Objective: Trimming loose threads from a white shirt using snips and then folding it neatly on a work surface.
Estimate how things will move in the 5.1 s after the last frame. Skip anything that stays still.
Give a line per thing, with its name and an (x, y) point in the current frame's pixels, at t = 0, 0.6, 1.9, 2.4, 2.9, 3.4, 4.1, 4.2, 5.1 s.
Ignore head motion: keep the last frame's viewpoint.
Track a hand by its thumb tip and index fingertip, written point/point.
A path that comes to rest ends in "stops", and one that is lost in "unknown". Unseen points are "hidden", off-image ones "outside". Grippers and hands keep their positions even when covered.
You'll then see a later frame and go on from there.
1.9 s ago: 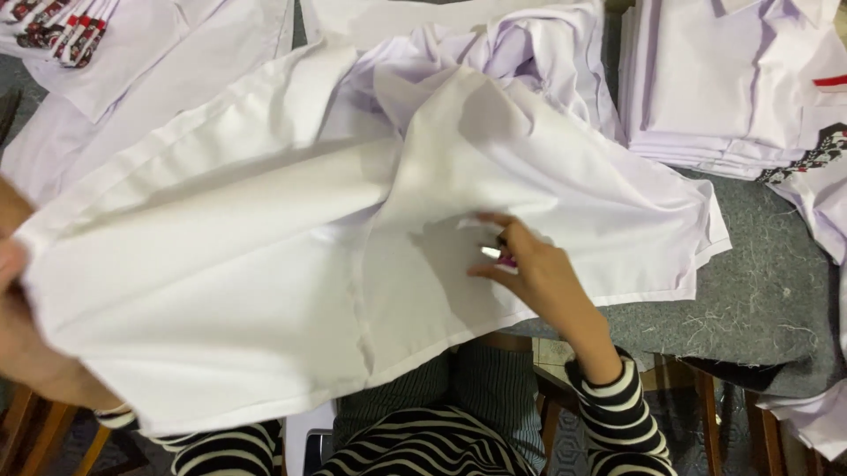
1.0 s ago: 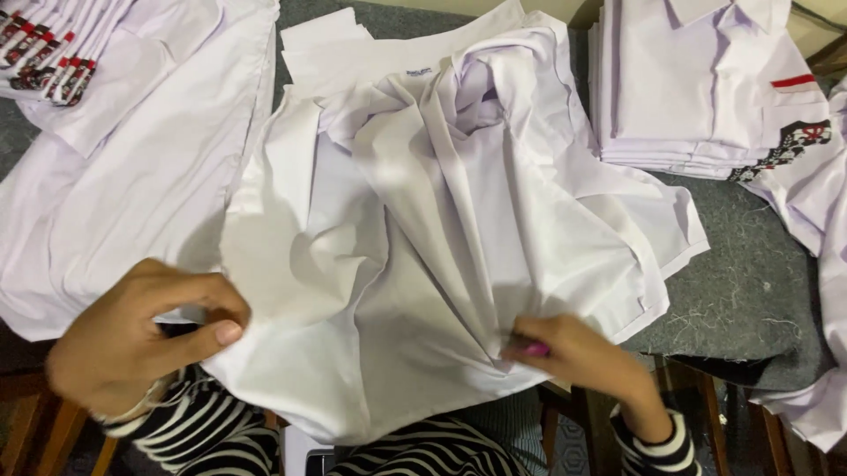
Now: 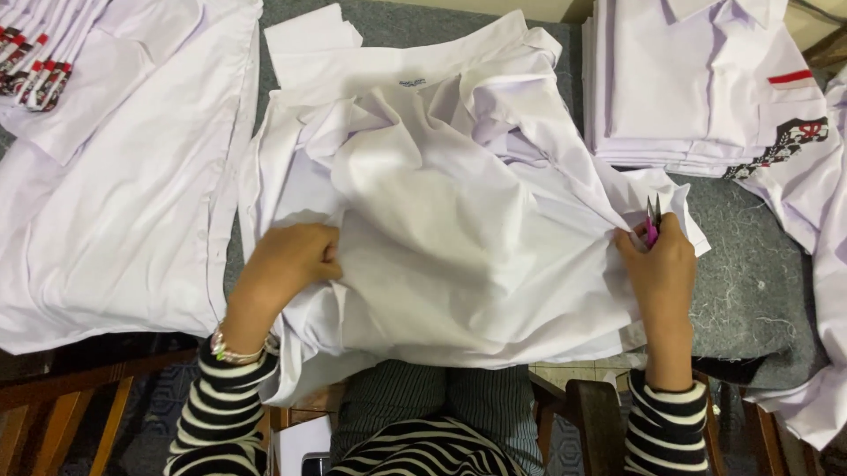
white short-sleeved shirt: (437, 212) (450, 209) (457, 199) (482, 198) (479, 204) (471, 205) (469, 202) (465, 199) (463, 206)
pink and black thread snips: (651, 227) (499, 267) (782, 322) (770, 319) (760, 324) (752, 324) (744, 316) (735, 317) (739, 301)
left hand: (345, 267)/(320, 269) (456, 247)/(466, 208) (490, 261)/(481, 259) (583, 313)/(575, 313) (505, 264)/(502, 254) (495, 263)/(484, 262) (649, 386)/(634, 381) (659, 391)/(650, 386) (529, 390)/(522, 389)
right hand: (620, 240)/(649, 241) (497, 263)/(495, 247) (718, 284)/(745, 316) (716, 296)/(744, 328) (703, 300)/(728, 330) (698, 301)/(723, 330) (688, 294)/(713, 318) (677, 299)/(695, 315) (699, 293)/(709, 300)

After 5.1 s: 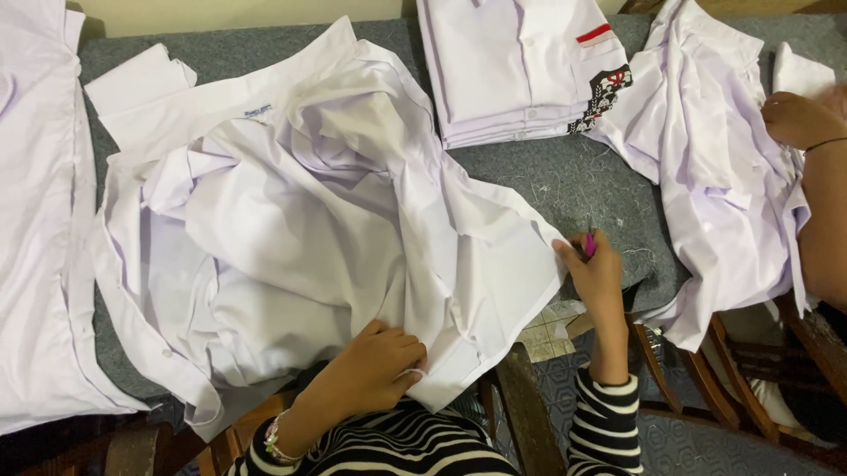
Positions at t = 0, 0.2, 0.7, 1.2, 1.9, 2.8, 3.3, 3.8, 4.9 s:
white short-sleeved shirt: (324, 218) (329, 219) (331, 225) (329, 223) (325, 218) (342, 234) (327, 226) (331, 206) (352, 201)
pink and black thread snips: (590, 242) (640, 264) (627, 253) (571, 200) (569, 184) (555, 202) (549, 230) (610, 197) (634, 188)
left hand: (419, 374)/(414, 375) (419, 373)/(414, 372) (417, 372)/(403, 373) (517, 187)/(506, 189) (509, 182)/(516, 182) (397, 67)/(426, 56) (378, 90)/(379, 84) (316, 17)/(338, 27) (384, 86)/(373, 5)
right hand: (558, 244)/(570, 247) (597, 266)/(610, 266) (597, 249)/(597, 256) (541, 208)/(557, 215) (529, 192)/(558, 200) (515, 213)/(528, 205) (516, 230)/(530, 227) (564, 184)/(576, 203) (602, 158)/(612, 174)

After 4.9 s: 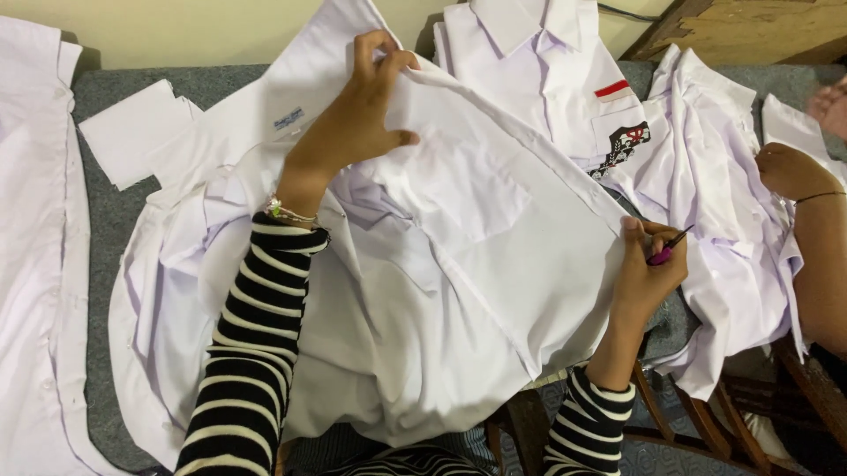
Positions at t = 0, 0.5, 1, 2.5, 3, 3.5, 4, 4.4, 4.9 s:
white short-sleeved shirt: (377, 258) (376, 258) (361, 263) (386, 273) (382, 284) (373, 309) (369, 316) (367, 319) (364, 307)
pink and black thread snips: (664, 251) (660, 247) (622, 246) (536, 265) (586, 287) (558, 320) (386, 280) (394, 280) (473, 143)
left hand: (416, 144)/(413, 68) (418, 131)/(415, 56) (410, 152)/(417, 149) (276, 154)/(267, 132) (225, 247)/(173, 199) (229, 284)/(149, 232) (182, 250)/(175, 233) (170, 251)/(163, 241) (100, 234)/(97, 223)
right hand: (631, 219)/(641, 235) (628, 218)/(638, 235) (599, 219)/(603, 225) (504, 266)/(509, 265) (560, 292)/(556, 292) (534, 305)/(554, 314) (402, 272)/(381, 246) (401, 271)/(381, 248) (441, 147)/(461, 145)

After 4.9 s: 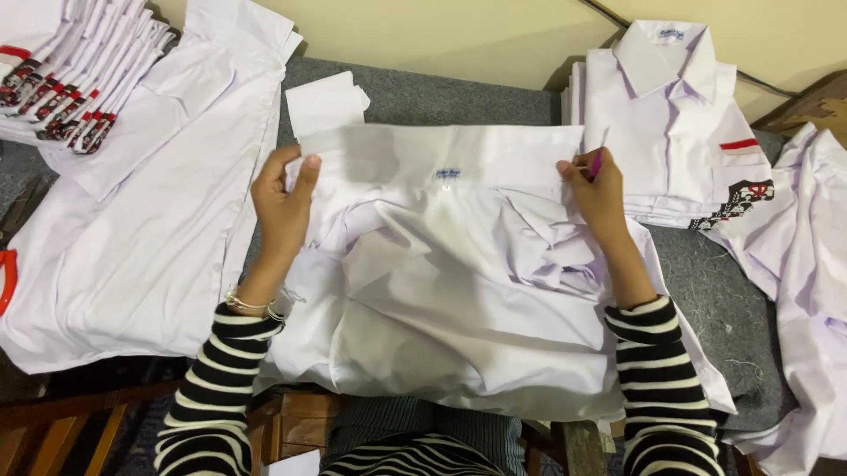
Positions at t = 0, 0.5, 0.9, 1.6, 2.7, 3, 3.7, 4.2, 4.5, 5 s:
white short-sleeved shirt: (463, 278) (455, 253) (456, 258) (472, 312) (468, 282) (470, 256) (488, 205) (466, 210) (480, 198) (471, 189)
pink and black thread snips: (597, 159) (654, 149) (624, 146) (550, 276) (694, 314) stops
left hand: (306, 159)/(305, 151) (297, 123)/(292, 118) (334, 135)/(323, 123) (438, 239)/(423, 254) (387, 125)/(410, 133) (391, 74)/(426, 97) (244, 99)/(290, 82) (283, 105)/(289, 108) (353, 110)/(340, 77) (346, 224)/(327, 208)
right hand: (560, 162)/(578, 164) (612, 138)/(637, 156) (568, 151)/(601, 153) (529, 271)/(542, 269) (547, 378)/(554, 354) (556, 329)/(552, 311) (677, 101)/(672, 106) (504, 203)/(517, 167) (489, 426)/(478, 344) (558, 345)/(555, 342)

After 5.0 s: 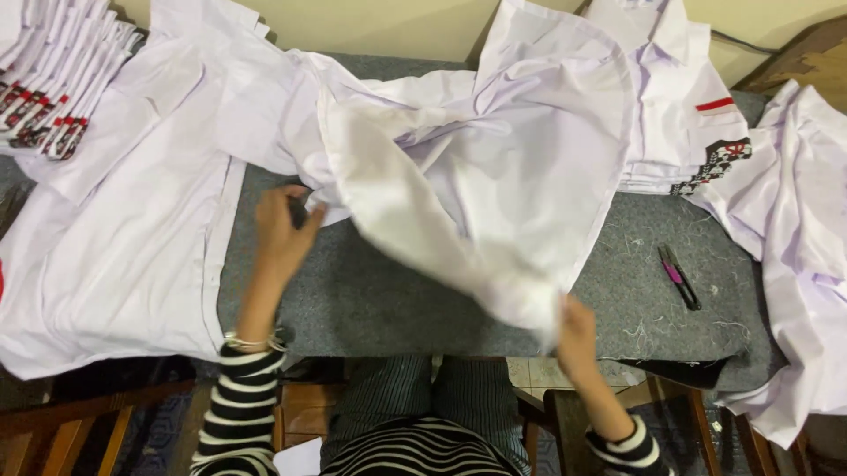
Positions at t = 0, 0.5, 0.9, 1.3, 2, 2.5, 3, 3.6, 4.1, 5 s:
white short-sleeved shirt: (443, 165) (444, 171) (435, 204) (430, 202) (426, 206) (424, 216) (422, 223) (418, 222) (429, 216) (422, 215)
left hand: (322, 209)/(300, 194) (290, 278)/(293, 273) (305, 415)/(312, 412) (294, 275)/(279, 262) (224, 304)/(235, 302) (233, 306)/(233, 332) (241, 305)/(241, 312) (261, 307)/(191, 266) (225, 162)/(226, 150) (238, 177)/(224, 182)
right hand: (541, 315)/(538, 313) (623, 251)/(610, 250) (688, 231)/(674, 266) (624, 299)/(620, 292) (672, 299)/(681, 329) (663, 317)/(661, 316) (652, 313)/(662, 306) (639, 305)/(659, 282) (652, 261)/(670, 254) (630, 254)/(644, 248)

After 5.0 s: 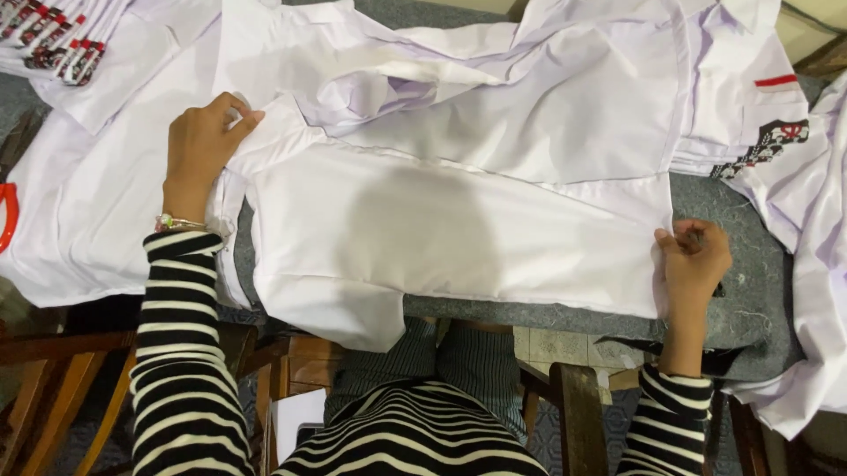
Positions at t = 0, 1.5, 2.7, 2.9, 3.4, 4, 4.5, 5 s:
left hand: (261, 115)/(245, 119) (268, 238)/(263, 254) (255, 259)/(238, 266) (242, 275)/(258, 293) (263, 281)/(271, 312) (262, 281)/(272, 303) (262, 283)/(273, 301) (257, 285)/(241, 291)
right hand: (661, 233)/(678, 226) (669, 297)/(667, 297) (424, 304)/(417, 299) (412, 295)/(406, 294) (413, 288)/(413, 287) (405, 294)/(403, 293) (415, 293)/(407, 293) (418, 294)/(412, 291)

